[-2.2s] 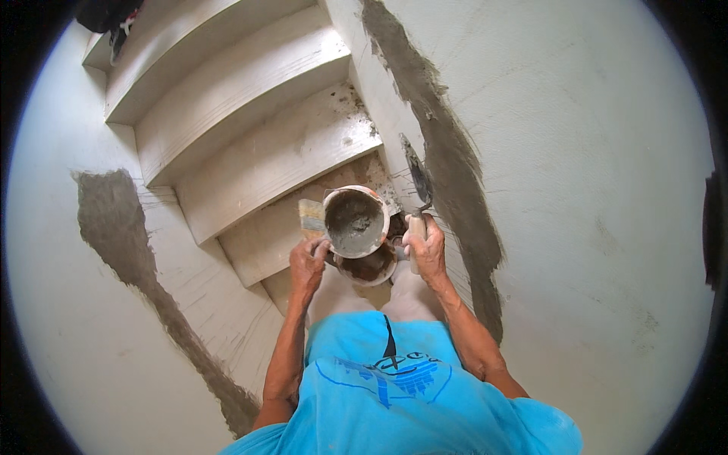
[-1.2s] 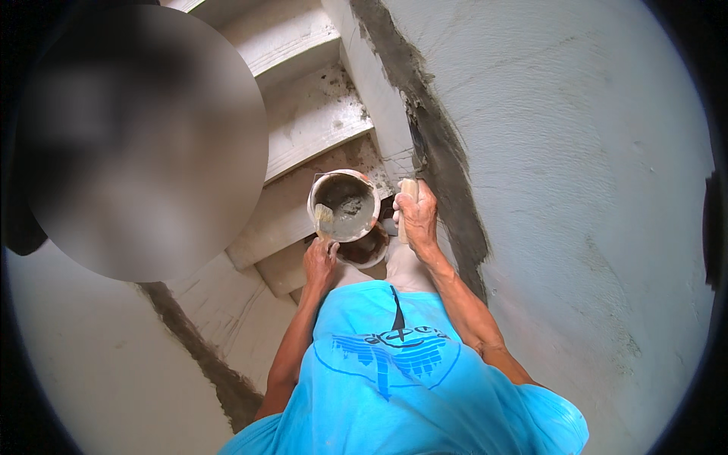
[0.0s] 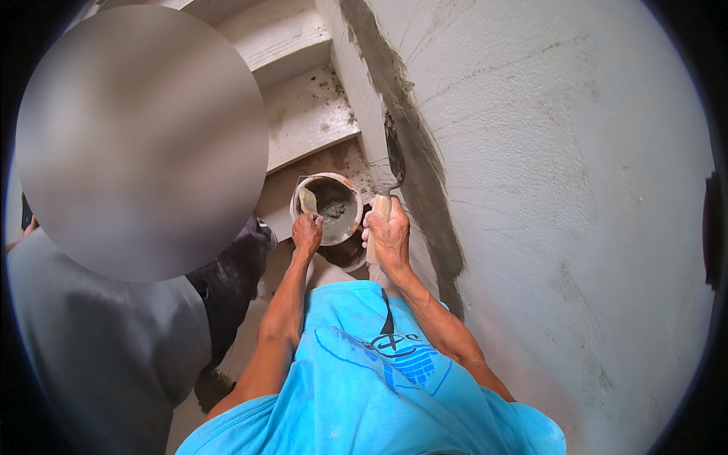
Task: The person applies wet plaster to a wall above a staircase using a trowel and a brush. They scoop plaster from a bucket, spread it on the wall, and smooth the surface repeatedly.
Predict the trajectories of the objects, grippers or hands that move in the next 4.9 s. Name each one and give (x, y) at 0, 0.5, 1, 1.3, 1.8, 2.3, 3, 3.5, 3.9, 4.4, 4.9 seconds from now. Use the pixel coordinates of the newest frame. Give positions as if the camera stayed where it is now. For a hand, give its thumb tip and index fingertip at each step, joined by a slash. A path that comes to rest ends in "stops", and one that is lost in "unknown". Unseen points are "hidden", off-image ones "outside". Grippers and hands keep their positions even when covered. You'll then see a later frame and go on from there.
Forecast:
steel trowel with wooden handle: (397, 179) (399, 182) (399, 178) (394, 174) (399, 162) (399, 166) (409, 172) (413, 177) (407, 168) (410, 174) (410, 181)
small paintbrush: (308, 207) (307, 207) (300, 212) (296, 213) (289, 220) (280, 228) (271, 236) (269, 237) stops
left hand: (321, 218)/(319, 219) (321, 216)/(318, 216) (314, 219)/(312, 220) (310, 220)/(308, 223) (302, 228)/(301, 230) (293, 234)/(291, 236) (283, 242)/(282, 245) (280, 243)/(279, 246) stops
right hand: (369, 214)/(373, 205) (371, 217)/(374, 207) (371, 213)/(373, 201) (368, 207)/(371, 201) (376, 191)/(378, 186) (377, 198)/(378, 191) (386, 205)/(387, 198) (388, 213)/(389, 204) (384, 199)/(385, 192) (386, 206)/(386, 198) (385, 215)/(385, 206)

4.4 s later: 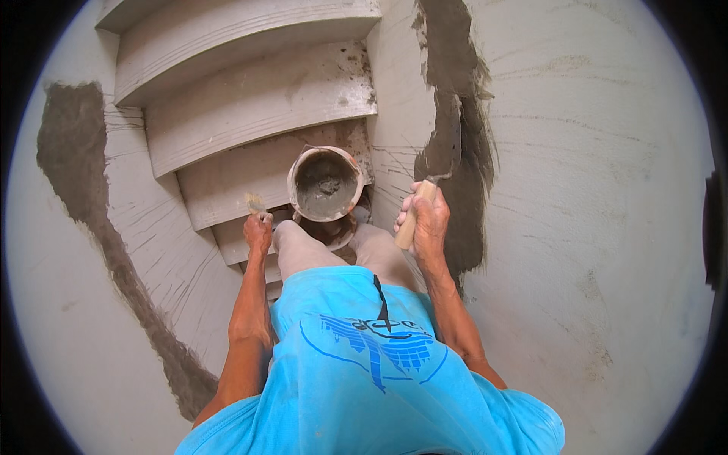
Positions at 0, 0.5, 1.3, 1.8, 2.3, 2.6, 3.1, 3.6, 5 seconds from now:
steel trowel with wooden handle: (446, 169) (444, 176) (439, 140) (448, 147) (448, 140) (444, 151) (448, 156) (458, 166) (448, 159)
left hand: (269, 215)/(266, 218) (268, 214)/(265, 216) (267, 218)/(265, 223) (266, 217)/(264, 222) (266, 221)/(265, 226) (266, 222)/(265, 227) (264, 227)/(264, 232) (264, 223)/(263, 226) (260, 223)/(259, 225)
right hand: (418, 195)/(415, 186) (415, 203)/(413, 194) (419, 163)/(413, 159) (425, 172)/(419, 167) (427, 167)/(420, 161) (421, 177)/(415, 172) (421, 180)/(416, 174) (430, 191)/(424, 184) (417, 183)/(410, 178)

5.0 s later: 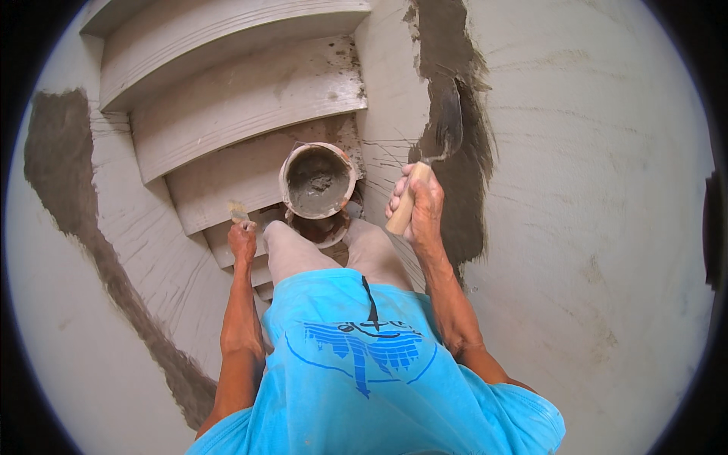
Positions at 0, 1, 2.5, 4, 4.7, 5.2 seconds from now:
steel trowel with wooden handle: (445, 150) (457, 173) (448, 160) (449, 170) stops
right hand: (415, 175)/(407, 170) (433, 198)/(422, 192) (413, 182)/(407, 174) (427, 200)/(419, 191) (426, 194)/(420, 187) (421, 192)/(414, 185)

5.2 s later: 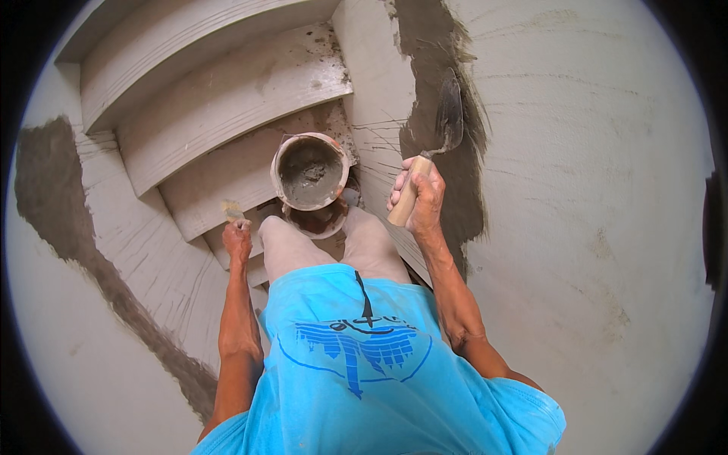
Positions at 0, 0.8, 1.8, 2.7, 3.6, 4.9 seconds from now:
steel trowel with wooden handle: (444, 143) (445, 165) (415, 109) (420, 108) (436, 122) (419, 119)
right hand: (414, 173)/(406, 166) (412, 192)/(404, 183) (389, 133)/(384, 129) (392, 137)/(387, 130) (401, 147)/(397, 140) (395, 144)/(392, 141)

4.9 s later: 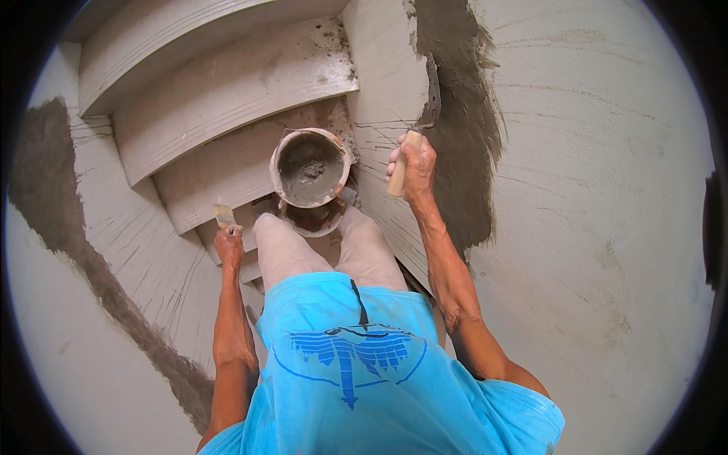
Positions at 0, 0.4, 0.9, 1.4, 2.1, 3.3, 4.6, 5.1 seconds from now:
steel trowel with wooden handle: (429, 121) (436, 127) (428, 122) (437, 129) (425, 112) (436, 112) (456, 144) (461, 170)
right hand: (403, 144)/(400, 141) (409, 152)/(406, 146) (400, 148)/(397, 142) (406, 154)/(402, 147) (398, 135)/(395, 130) (408, 139)/(403, 133) (436, 167)/(425, 164) (438, 197)/(426, 193)

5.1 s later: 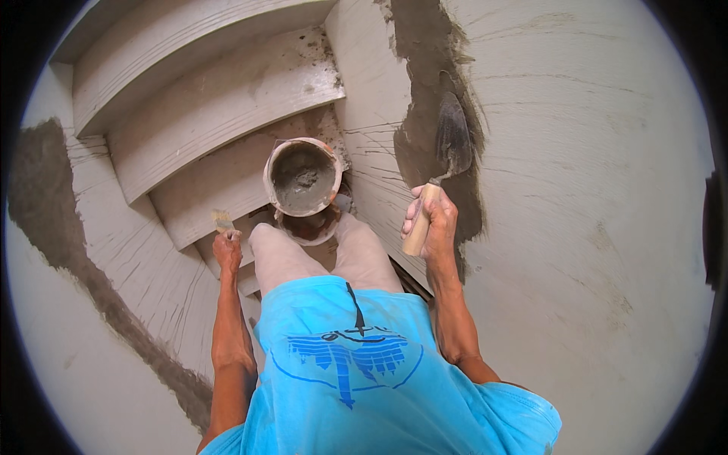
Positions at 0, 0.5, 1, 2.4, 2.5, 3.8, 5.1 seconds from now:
steel trowel with wooden handle: (448, 166) (439, 169) (418, 166) (450, 154) (450, 155) (444, 149) (442, 155)
small paintbrush: (224, 224) (230, 207) (226, 211) (227, 218) stops
left hand: (238, 232)/(237, 237) (243, 216)/(240, 218) (240, 218)/(237, 219) (239, 225)/(238, 227) stops
right hand: (427, 195)/(416, 192) (421, 199)/(413, 194) (406, 199)/(399, 190) (425, 181)/(421, 171) (424, 183)/(421, 173) (416, 178)/(417, 165) (411, 185)/(410, 170)

